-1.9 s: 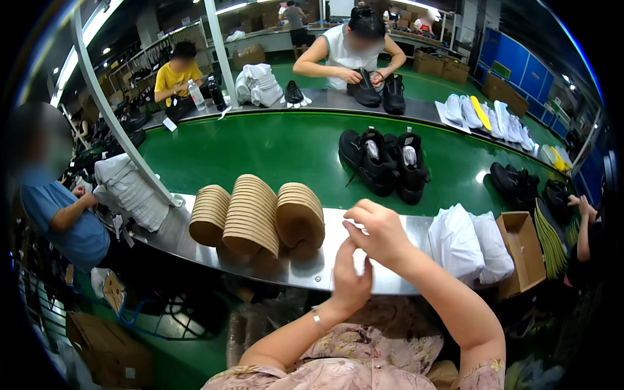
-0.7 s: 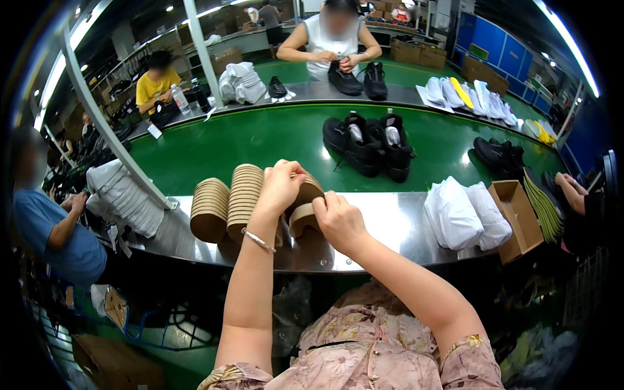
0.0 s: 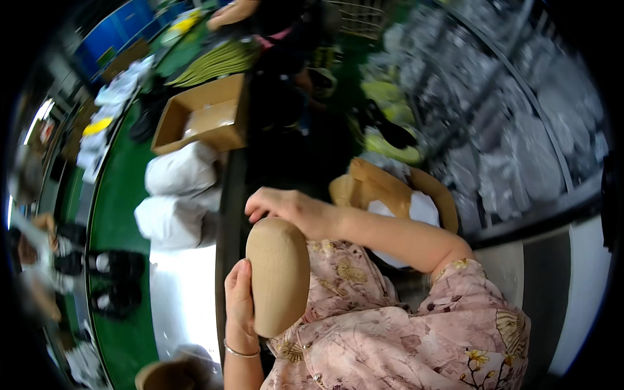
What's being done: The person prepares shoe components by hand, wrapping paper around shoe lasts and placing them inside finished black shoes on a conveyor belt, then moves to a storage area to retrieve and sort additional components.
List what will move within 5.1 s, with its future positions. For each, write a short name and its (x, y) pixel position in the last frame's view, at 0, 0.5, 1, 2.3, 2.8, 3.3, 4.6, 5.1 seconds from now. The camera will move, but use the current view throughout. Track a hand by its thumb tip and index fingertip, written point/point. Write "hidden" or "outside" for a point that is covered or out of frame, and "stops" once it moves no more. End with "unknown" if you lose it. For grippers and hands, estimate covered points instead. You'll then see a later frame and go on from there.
tan cardboard shoe insert: (278, 276) (292, 270) (304, 266) (258, 233) (261, 263) (208, 266) hidden hidden
white tissue paper sheet: hidden (423, 242) (424, 243) (287, 245) (260, 250) (254, 310) (249, 316) (256, 328)
left hand: (243, 261)/(258, 260) (265, 263)/(281, 261) (277, 258)/(287, 267) (254, 255)/(261, 251) (251, 267)/(255, 264) (232, 296)/(232, 281) (211, 299)/(196, 295) (210, 308)/(215, 313)
right hand: (268, 224)/(256, 208) (388, 248)/(392, 238) (396, 248)/(395, 244) (316, 203)/(307, 201) (269, 248)/(264, 245) (241, 292)/(231, 282) (267, 296)/(213, 271) (279, 314)/(222, 293)

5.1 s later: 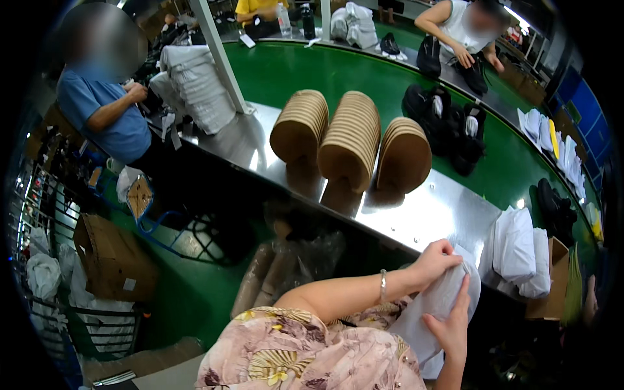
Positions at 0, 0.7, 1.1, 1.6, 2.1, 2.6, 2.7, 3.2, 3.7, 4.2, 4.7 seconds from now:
white tissue paper sheet: (441, 307) (444, 310) (442, 314) (444, 311) (432, 295) (443, 278) (443, 270) (454, 272) (439, 277) (446, 283) (459, 295)
left hand: (460, 260)/(452, 261) (273, 263)/(269, 253) (271, 279)/(266, 263) (268, 297)/(265, 296) (393, 280)/(401, 263) (440, 255)/(428, 232) (440, 248)/(428, 229) (460, 258)/(442, 239) (443, 246)/(445, 248) (448, 273)/(452, 260) (465, 279)/(470, 267)
right hand: (429, 320)/(469, 279) (440, 322)/(479, 275) (444, 315)/(484, 265) (442, 316)/(481, 265) (426, 306)/(466, 262) (437, 274)/(477, 252) (438, 267)/(475, 245) (447, 279)/(474, 254) (478, 259)/(463, 247) (487, 263)/(478, 254) (489, 271)/(477, 258)

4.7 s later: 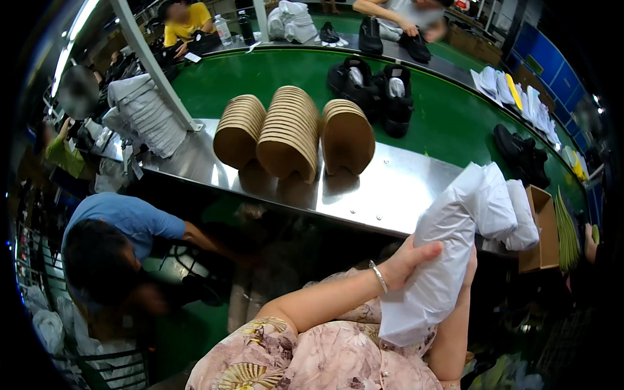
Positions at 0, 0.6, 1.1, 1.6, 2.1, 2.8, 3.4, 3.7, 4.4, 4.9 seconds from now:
white tissue paper sheet: (437, 261) (431, 231) (434, 212) (445, 204) (458, 210) (452, 202) (470, 219) (452, 219) (519, 193) (517, 165)
left hand: (436, 244)/(442, 231) (435, 220)/(435, 215) (426, 202)/(437, 200) (440, 208)/(450, 211) (446, 208)/(467, 207) (452, 215)/(465, 197) (452, 233)/(472, 213) (443, 223)/(455, 226) (509, 183)/(495, 156) (506, 127)/(506, 141)
right hand: (464, 231)/(448, 221) (427, 273)/(468, 233) (451, 255)/(459, 246) (468, 252)/(464, 237) (476, 260)/(471, 235) (484, 270)/(464, 243) (486, 275)/(477, 259) (462, 270)/(447, 263) (514, 222)/(536, 222) (523, 187)/(542, 169)

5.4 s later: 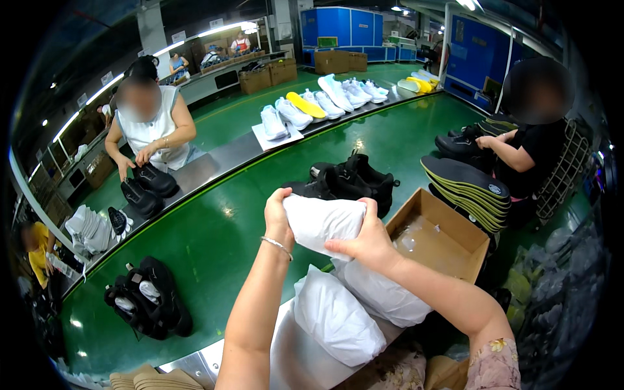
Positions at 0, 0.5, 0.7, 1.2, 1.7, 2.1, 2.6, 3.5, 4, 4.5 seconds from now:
white tissue paper sheet: (324, 222) (326, 217) (336, 206) (352, 192) (316, 205) (314, 205) hidden hidden hidden hidden
black sneaker: (317, 187) (317, 187) (317, 187) (326, 210) (322, 226) (320, 229) (319, 231) (309, 218) stops
left hand: (289, 187)/(295, 192) (293, 185)/(298, 189) (301, 176)/(308, 182) (321, 185)/(310, 184) (310, 188)/(310, 188) (311, 188)/(312, 189) (311, 190)/(311, 189) (361, 347)/(339, 335) outside outside
right hand: (329, 245)/(359, 203) (329, 234)/(353, 207) (342, 221)/(361, 193) (374, 198)/(367, 172) (323, 217)/(328, 194) (320, 225)/(326, 201) (316, 216)/(317, 201) (404, 292)/(392, 272) outside outside

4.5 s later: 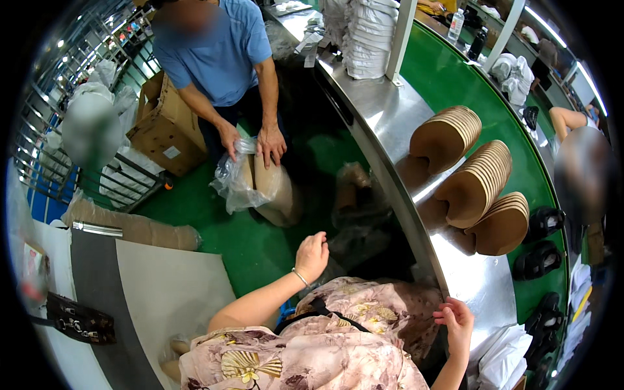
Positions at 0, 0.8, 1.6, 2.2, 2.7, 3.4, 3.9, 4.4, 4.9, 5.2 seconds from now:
plastic bag of stacked cardboard inserts: hidden hidden hidden outside (207, 363) (203, 377) (201, 381) outside outside outside
left hand: (325, 245)/(324, 235) (231, 289)/(214, 288) (320, 282)/(314, 273) (381, 386)/(382, 389) outside outside (233, 377)/(216, 378) (247, 384)/outside (257, 387)/outside (262, 386)/outside
right hand: (446, 308)/(447, 300) (445, 304)/(444, 298) (438, 335)/(440, 328) (241, 388)/outside (168, 360)/(170, 347) (177, 375)/(176, 364) (183, 371)/(181, 367) (196, 387)/(188, 381) outside outside

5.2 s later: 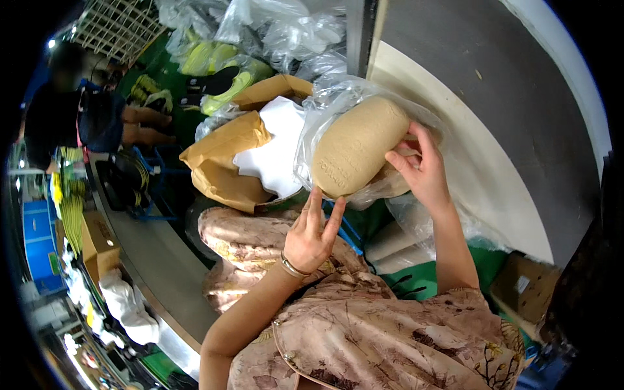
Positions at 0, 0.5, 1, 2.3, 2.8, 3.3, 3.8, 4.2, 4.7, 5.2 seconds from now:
plastic bag of stacked cardboard inserts: (359, 146) (354, 162) (350, 174) (370, 154) (382, 137) (413, 128) hidden hidden hidden hidden
left hand: (325, 220)/(338, 198) (319, 228)/(341, 212) (337, 231)/(328, 214) (340, 214)/(332, 173) (309, 199)/(299, 163) (310, 199)/(301, 168) (240, 196)/(197, 182) (167, 265)/(140, 268) (161, 296)/(145, 311) (260, 356)/(259, 362)
right hand: (388, 154)/(402, 123) (389, 162)/(404, 139) (389, 173)/(403, 155) (389, 154)/(418, 128) (385, 128)/(432, 121) (428, 105)/(450, 87) (326, 136)/(326, 106) (221, 253)/(217, 233) (211, 249)/(212, 234) (196, 229)/(196, 217)

